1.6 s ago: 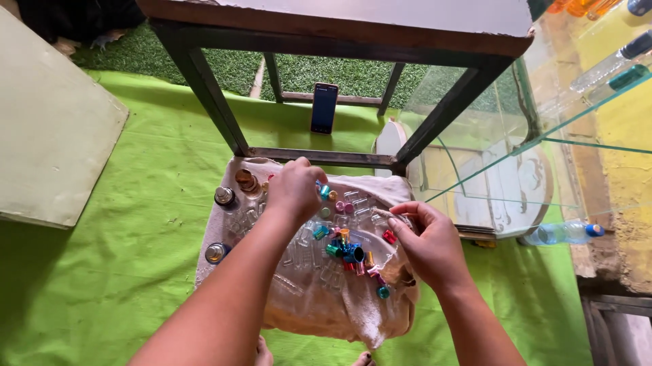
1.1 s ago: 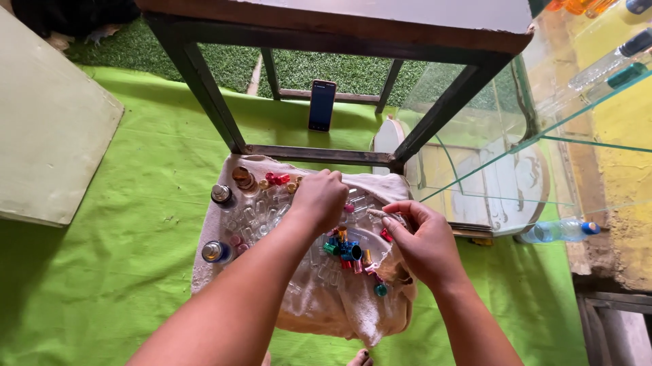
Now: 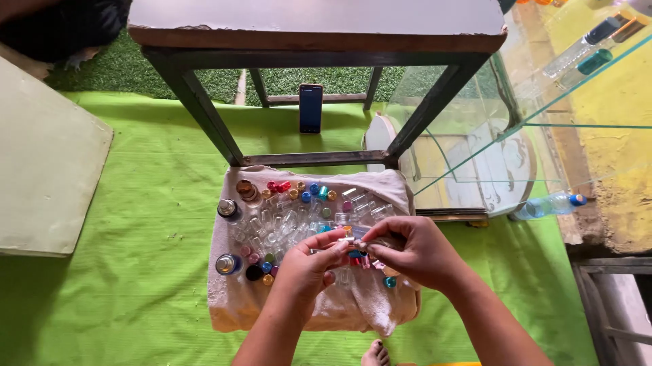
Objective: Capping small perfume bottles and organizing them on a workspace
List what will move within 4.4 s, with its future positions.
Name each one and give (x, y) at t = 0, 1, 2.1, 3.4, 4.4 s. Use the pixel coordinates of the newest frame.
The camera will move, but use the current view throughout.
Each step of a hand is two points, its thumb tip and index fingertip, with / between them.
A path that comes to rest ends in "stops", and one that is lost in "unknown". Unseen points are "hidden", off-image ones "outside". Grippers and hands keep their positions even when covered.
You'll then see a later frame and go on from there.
pink metallic bottle cap: (344, 242) (345, 253) (351, 245) (357, 250) (354, 240)
left hand: (348, 245)/(348, 235) (348, 231)/(357, 258) (352, 240)/(353, 241) (365, 246)/(363, 249) (353, 241)/(341, 226)

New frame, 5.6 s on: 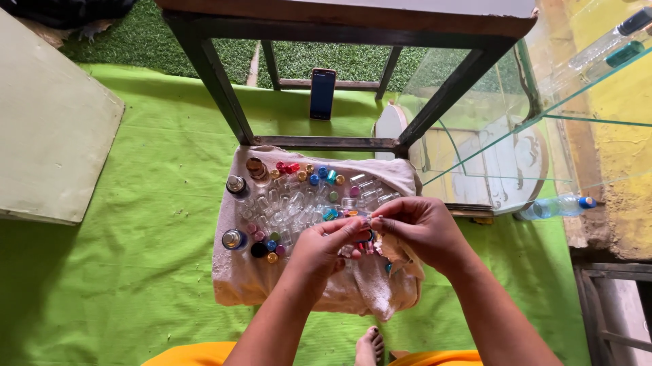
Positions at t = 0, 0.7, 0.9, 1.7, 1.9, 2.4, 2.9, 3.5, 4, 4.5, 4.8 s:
small clear glass perfume bottle: hidden hidden hidden hidden hidden hidden (335, 263) (333, 216) (341, 216) (346, 217) (347, 217)
twisted white wiping tissue: (385, 242) (385, 244) (385, 246) (388, 247) (388, 244) (387, 247) (380, 226) (386, 227) (390, 223) stops
left hand: (362, 222)/(367, 222) (343, 205)/(356, 222) (361, 222)/(364, 226) (361, 239)/(373, 221) (374, 232)/(346, 196) (355, 235)/(366, 229) (345, 208)/(358, 222) (336, 212)/(333, 201) (350, 209)/(346, 203) (357, 225)/(345, 202) (357, 220)/(347, 207)
right hand: (374, 225)/(371, 219) (372, 218)/(373, 214) (365, 227)/(365, 221) (369, 222)/(368, 220) (372, 217)/(373, 215) (368, 224)/(368, 226) (352, 231)/(348, 209) (369, 234)/(366, 211) (368, 229)/(362, 215) (370, 224)/(362, 218) (368, 226)/(363, 212)

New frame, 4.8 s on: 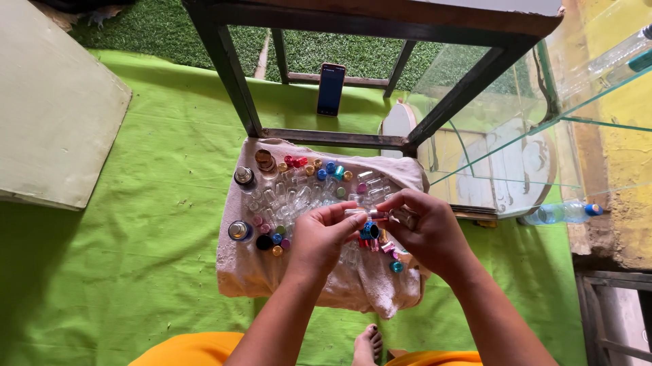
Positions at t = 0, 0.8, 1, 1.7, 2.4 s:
right hand: (378, 223)/(374, 209) (371, 222)/(371, 204) (376, 219)/(374, 213) (383, 207)/(376, 213) (383, 207)/(373, 205)

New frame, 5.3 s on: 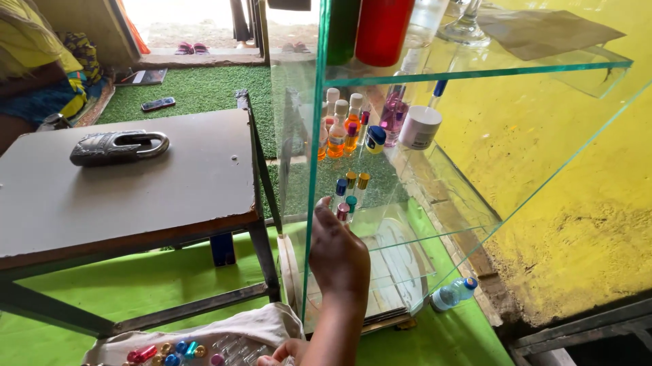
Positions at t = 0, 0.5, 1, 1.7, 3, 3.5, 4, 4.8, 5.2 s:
left hand: (342, 228)/(328, 202) (347, 238)/(326, 201) outside outside outside outside outside outside outside

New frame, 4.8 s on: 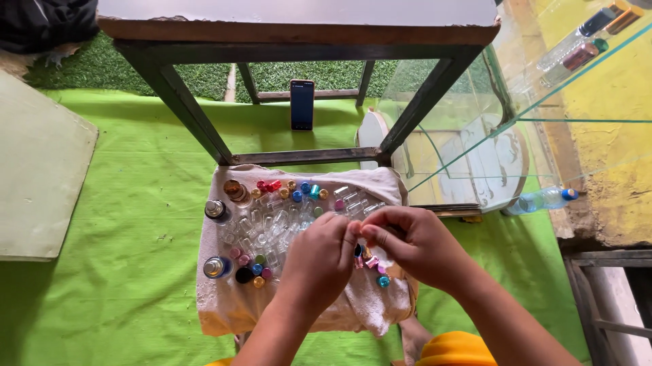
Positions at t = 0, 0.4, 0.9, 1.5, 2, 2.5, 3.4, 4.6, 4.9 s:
gold metallic bottle cap: hidden (349, 235) (349, 226) (356, 224) (353, 230) (364, 223) (345, 232) (346, 228) (358, 226)
twisted white wiping tissue: (363, 240) (360, 236) (363, 230) (367, 223) (367, 233) (389, 248) (364, 249) (364, 241) (370, 243)
left hand: (356, 223)/(349, 246) (342, 222)/(358, 245) (357, 231)/(354, 211) (353, 223)/(356, 217) (350, 212)/(354, 235) (361, 231)/(367, 207) (327, 198)/(348, 234) (332, 200)/(343, 205) (355, 225)/(352, 217)
right hand: (363, 232)/(364, 244) (367, 237)/(356, 231) (365, 235)/(358, 229) (376, 233)/(370, 218) (363, 243)/(363, 226) (377, 223)/(379, 218) (355, 239)/(357, 236) (360, 237)/(359, 229) (363, 230)/(368, 221)

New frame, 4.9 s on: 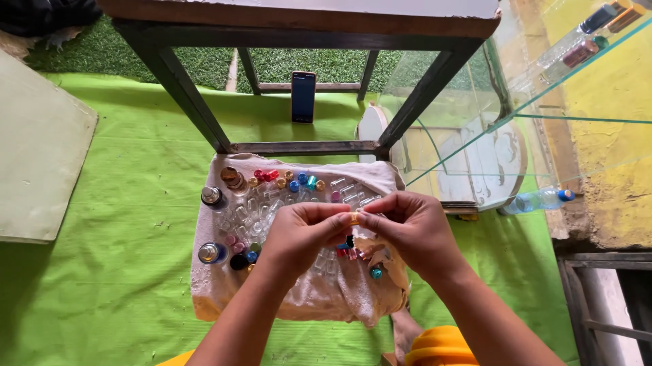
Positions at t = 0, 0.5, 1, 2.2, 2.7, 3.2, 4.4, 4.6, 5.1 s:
gold metallic bottle cap: (354, 218) (334, 235) hidden hidden hidden hidden (333, 243) hidden hidden
small clear glass perfume bottle: hidden hidden hidden hidden (330, 249) (339, 211) (353, 204) (358, 211) (350, 208)
twisted white wiping tissue: (365, 235) (344, 236) (359, 236) (362, 223) (363, 224) (346, 202) (367, 190) hidden hidden
left hand: (350, 217)/(348, 209) (341, 205)/(345, 233) (350, 214)/(344, 224) (323, 274)/(309, 276) (332, 262)/(317, 271) (343, 224)/(339, 224) (351, 200)/(351, 236) (353, 207)/(352, 235) (342, 200)/(349, 226)
right hand: (358, 222)/(363, 213) (343, 239)/(349, 234) (354, 220)/(358, 215) (375, 227)/(369, 222) (372, 230)/(360, 224) (356, 210)/(340, 195) (361, 198)/(367, 213) (365, 194)/(371, 221) (367, 186)/(370, 215)

